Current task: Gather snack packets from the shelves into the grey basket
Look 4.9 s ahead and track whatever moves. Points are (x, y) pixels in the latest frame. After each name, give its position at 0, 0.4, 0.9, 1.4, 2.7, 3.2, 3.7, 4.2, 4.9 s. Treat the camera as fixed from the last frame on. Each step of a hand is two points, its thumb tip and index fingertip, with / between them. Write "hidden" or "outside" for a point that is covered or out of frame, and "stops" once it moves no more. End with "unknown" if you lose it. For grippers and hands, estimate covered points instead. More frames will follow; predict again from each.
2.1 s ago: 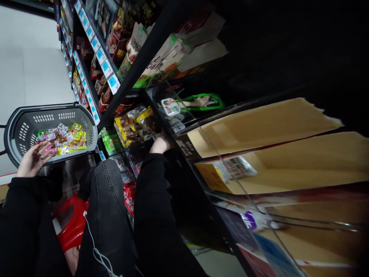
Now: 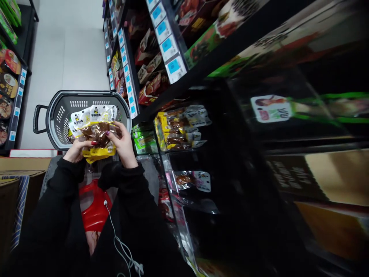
bunch of yellow-edged snack packets: (95, 134) (99, 134) (92, 136) (75, 130) hidden hidden (62, 125) (68, 125) (68, 126)
yellow-edged meat snack packet: hidden (110, 133) (149, 138) (114, 134) hidden hidden (125, 154) (116, 124) (115, 125)
left hand: (96, 143)/(97, 134) (95, 140)/(97, 134) (87, 138)/(88, 134) (72, 132)/(71, 129) unknown
right hand: (106, 131)/(110, 123) (113, 132)/(117, 127) (140, 127)/(119, 127) (120, 129)/(115, 127) unknown

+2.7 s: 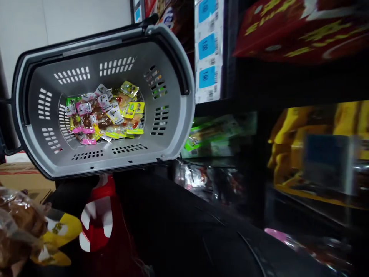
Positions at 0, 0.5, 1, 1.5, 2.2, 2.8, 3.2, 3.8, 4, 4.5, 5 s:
bunch of yellow-edged snack packets: hidden hidden outside outside outside (34, 243) (43, 238) (37, 218) (35, 222) (29, 225) (34, 222)
yellow-edged meat snack packet: hidden hidden hidden (167, 230) (155, 196) hidden hidden hidden hidden hidden hidden
yellow-edged meat snack packet: hidden hidden hidden hidden hidden (62, 237) hidden hidden hidden (111, 134) hidden

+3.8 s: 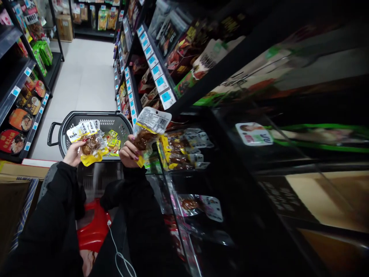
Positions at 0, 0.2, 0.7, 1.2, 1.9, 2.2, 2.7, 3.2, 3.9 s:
yellow-edged meat snack packet: (147, 135) (153, 138) (109, 137) hidden hidden hidden hidden hidden hidden
yellow-edged meat snack packet: hidden hidden hidden (95, 142) (119, 133) (145, 137) (105, 138) hidden hidden
yellow-edged meat snack packet: hidden hidden hidden hidden hidden hidden hidden (93, 147) (138, 139)
right hand: (136, 142)/(134, 141) (136, 141)/(133, 143) (119, 137)/(119, 137) (93, 144)/(98, 147) (124, 134)/(124, 138) (137, 134)/(131, 143) (118, 137)/(116, 137) (92, 148)/(97, 146) (126, 135)/(125, 137)

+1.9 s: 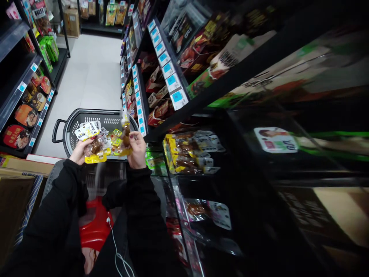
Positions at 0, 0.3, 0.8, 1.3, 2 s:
yellow-edged meat snack packet: (126, 133) (153, 138) (110, 137) hidden hidden
yellow-edged meat snack packet: hidden hidden hidden (97, 146) (145, 139)
right hand: (131, 134)/(130, 138) (145, 134)/(137, 144) (123, 136)/(121, 136) (97, 146)/(102, 145) (133, 134)/(132, 137)

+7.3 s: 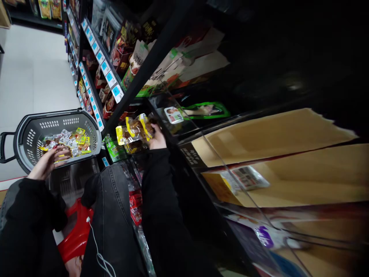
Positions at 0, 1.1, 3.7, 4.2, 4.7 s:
stack of yellow-edged snack packets: hidden (78, 154) (53, 154) (53, 154) (59, 161)
left hand: (57, 148)/(65, 147) (58, 148)/(60, 144) (51, 151)/(50, 142) (52, 150)/(50, 143) (53, 165)/(55, 151)

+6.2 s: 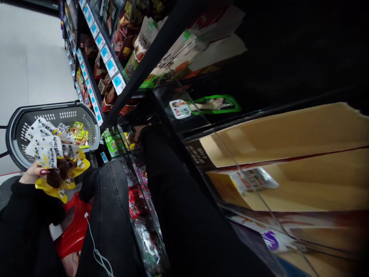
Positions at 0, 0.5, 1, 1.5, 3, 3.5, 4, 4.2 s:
stack of yellow-edged snack packets: (55, 159) (53, 159) (43, 151) (39, 145) (54, 143) stops
small bunch of yellow-edged snack packets: (132, 137) (128, 137) (120, 138) (62, 143) (59, 152) (55, 153) stops
yellow-edged meat snack packet: hidden hidden hidden (70, 141) (98, 139) (111, 143) (100, 134) (110, 127)
left hand: (46, 171)/(51, 152) (44, 171)/(50, 150) (39, 156)/(42, 140) (51, 148)/(52, 139) (51, 142)/(60, 139) (48, 140)/(58, 140) (47, 140)/(56, 139) (47, 140)/(54, 140)

